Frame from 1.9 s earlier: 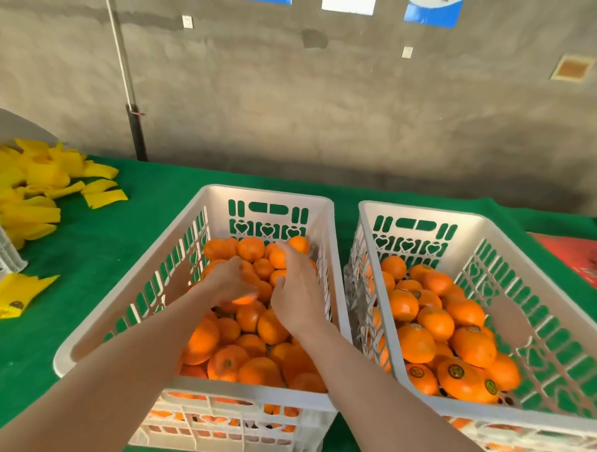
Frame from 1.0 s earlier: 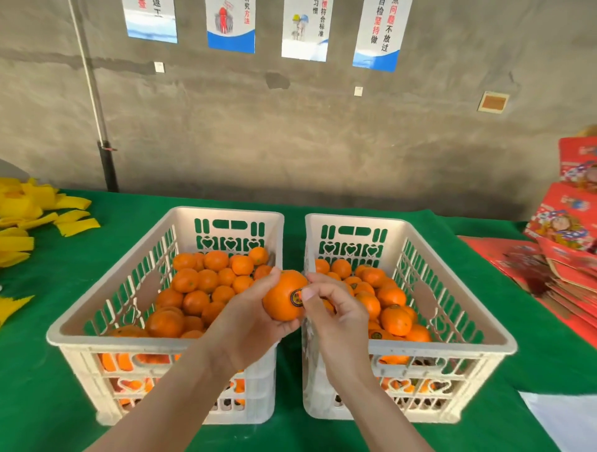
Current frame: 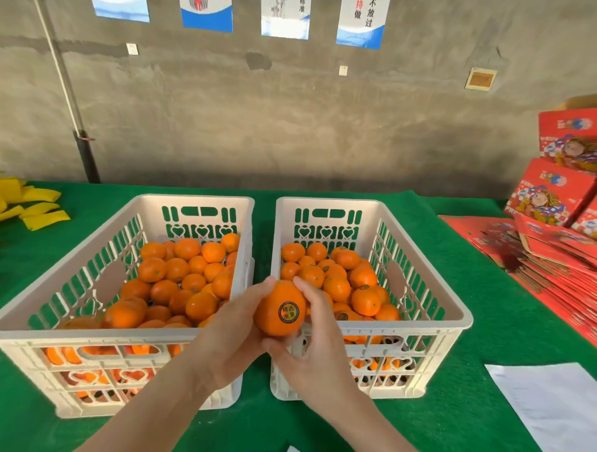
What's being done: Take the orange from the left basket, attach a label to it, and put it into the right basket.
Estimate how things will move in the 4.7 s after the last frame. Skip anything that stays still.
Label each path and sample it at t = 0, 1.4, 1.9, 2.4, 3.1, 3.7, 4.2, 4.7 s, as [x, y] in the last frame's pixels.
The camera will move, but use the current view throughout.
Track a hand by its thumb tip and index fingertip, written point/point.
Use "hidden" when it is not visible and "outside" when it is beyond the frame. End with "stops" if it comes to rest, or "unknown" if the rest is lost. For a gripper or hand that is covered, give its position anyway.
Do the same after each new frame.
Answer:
round holographic label: hidden outside outside [308, 438] [324, 444] [249, 277] [187, 247] [198, 236]
left hand: [277, 277]/[299, 284] [312, 289]/[306, 294] [300, 341]/[300, 319] [301, 430]/[303, 437] [324, 444]/[323, 447] [188, 323]/[205, 316] [127, 283]/[128, 276] [143, 300]/[151, 260]
right hand: [258, 340]/[288, 281] [312, 315]/[312, 323] outside/[294, 433] [319, 439]/[306, 432] [329, 447]/[330, 451] [244, 300]/[244, 286] [189, 277]/[179, 242] [177, 276]/[182, 235]

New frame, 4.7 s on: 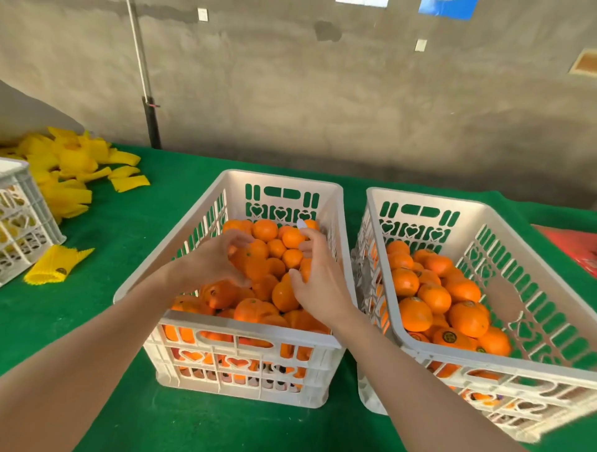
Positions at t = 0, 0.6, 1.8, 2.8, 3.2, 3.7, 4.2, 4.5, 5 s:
orange: [250, 256] [332, 270] [404, 332] [466, 264] [469, 272] [473, 281] stops
round holographic label: [301, 225] hidden [413, 338] hidden hidden hidden hidden hidden hidden
left hand: [248, 287]/[257, 245] [345, 269]/[339, 245] [430, 322]/[446, 313] [451, 305]/[437, 297] [446, 299]/[433, 305] [459, 323]/[441, 322] [445, 362]/[448, 325] [477, 405]/[472, 376] outside
right hand: [289, 268]/[299, 225] [347, 291]/[395, 241] [442, 347]/[470, 325] [478, 280]/[489, 247] [512, 251]/[509, 242] outside outside outside [472, 438]/[475, 437]

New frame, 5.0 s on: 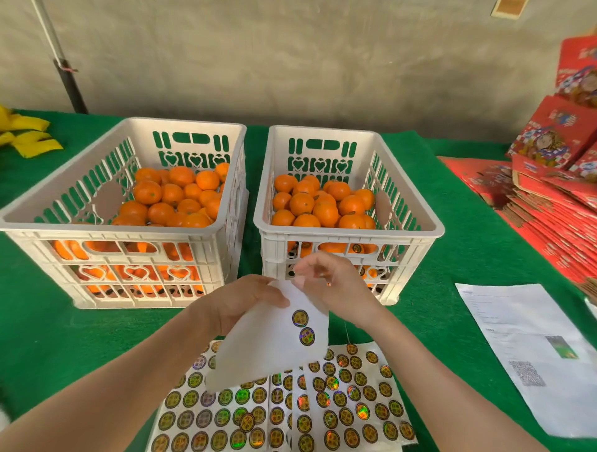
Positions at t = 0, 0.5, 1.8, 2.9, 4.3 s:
orange: hidden hidden hidden [151, 189] [223, 171]
round holographic label: [300, 318] [295, 299] [255, 185] [176, 160] [231, 167]
round holographic label: [307, 336] [304, 318] hidden hidden hidden
left hand: [287, 308]/[299, 303] [283, 296]/[295, 285] [224, 246]/[231, 239] [151, 195]/[154, 183] [221, 142]/[244, 162]
right hand: [294, 278]/[292, 274] [300, 301]/[304, 301] [254, 208]/[257, 187] [177, 186]/[173, 152] [233, 155]/[238, 165]

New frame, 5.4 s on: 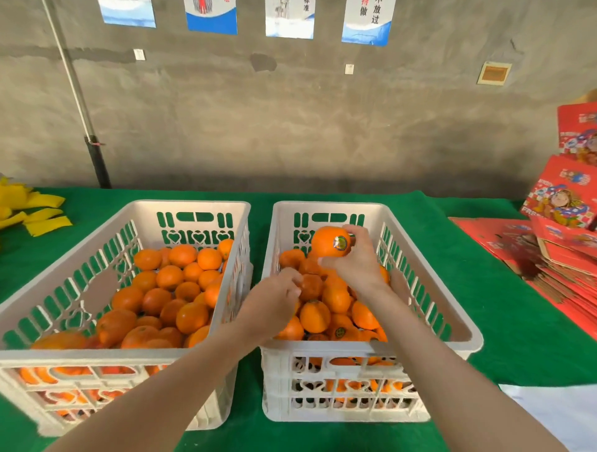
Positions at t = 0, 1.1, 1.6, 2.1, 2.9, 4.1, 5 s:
orange: [330, 244] hidden [325, 267] stops
orange: hidden hidden hidden [157, 319] outside outside [242, 432]
left hand: [292, 280]/[300, 277] [280, 280]/[283, 279] unknown
right hand: [315, 259]/[338, 223] [287, 274]/[282, 265] [269, 296]/[267, 289] [257, 346]/[258, 342] outside outside [298, 419]/[299, 422]

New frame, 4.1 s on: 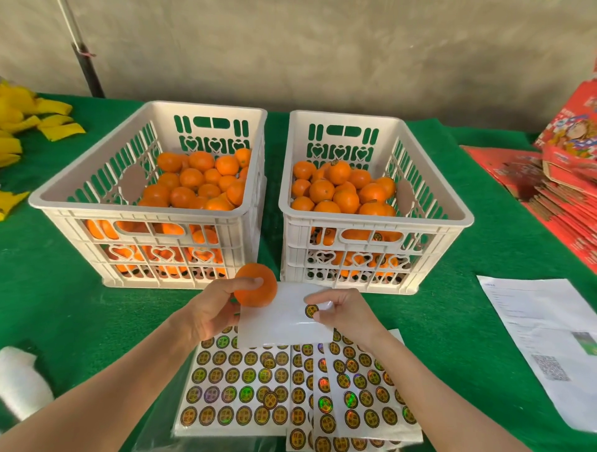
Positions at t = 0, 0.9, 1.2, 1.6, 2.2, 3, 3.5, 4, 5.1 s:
orange: [255, 285] [277, 264] [279, 250] [282, 254] [281, 248] [366, 207] [361, 203] stops
nearly empty white sticker sheet: [285, 317] [279, 353] [279, 353] [279, 353] [279, 353] [279, 353] [279, 353] [279, 342] [486, 356]
sheet full of round stickers: [366, 390] [366, 390] [366, 390] [366, 390] [366, 390] [366, 390] [366, 390] [366, 390] [387, 393]
round holographic label: [312, 310] [317, 255] [303, 246] [291, 247] [280, 246] [366, 193] hidden hidden hidden
left hand: [261, 284]/[261, 282] [286, 294]/[286, 248] [283, 231]/[289, 233] [285, 238]/[293, 236] [282, 232]/[289, 228] [323, 188]/[322, 187] [319, 183]/[318, 185] [273, 276]/[265, 260] [366, 372]/[373, 330]
right hand: [312, 313]/[303, 300] [319, 259]/[322, 255] [306, 252]/[308, 252] [295, 251]/[295, 252] [276, 249]/[302, 224] [363, 221]/[367, 203] [305, 264]/[307, 270] [302, 326]/[301, 296] [528, 385]/[525, 347]

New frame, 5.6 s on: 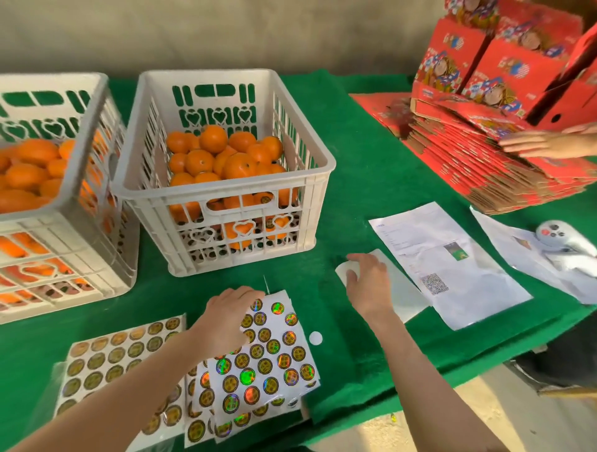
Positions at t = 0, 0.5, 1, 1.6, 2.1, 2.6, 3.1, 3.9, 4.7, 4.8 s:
orange: hidden hidden hidden hidden hidden hidden outside outside [7, 144] [35, 129]
sheet full of round stickers: [261, 354] [247, 350] [236, 352] [238, 343] [238, 343] hidden hidden hidden hidden hidden
round holographic label: hidden [279, 310] [262, 303] [237, 253] [108, 218] outside outside outside [21, 145] [53, 127]
left hand: [249, 330]/[266, 287] [246, 297]/[243, 287] [233, 294]/[228, 302] [242, 258]/[232, 276] [105, 222]/[96, 227] unknown
right hand: [352, 272]/[349, 255] [259, 282]/[258, 284] [261, 303]/[256, 298] [242, 257]/[237, 258] [118, 217]/[124, 225] [9, 156]/outside [5, 138]/[6, 136] outside outside [14, 155]/[23, 90]

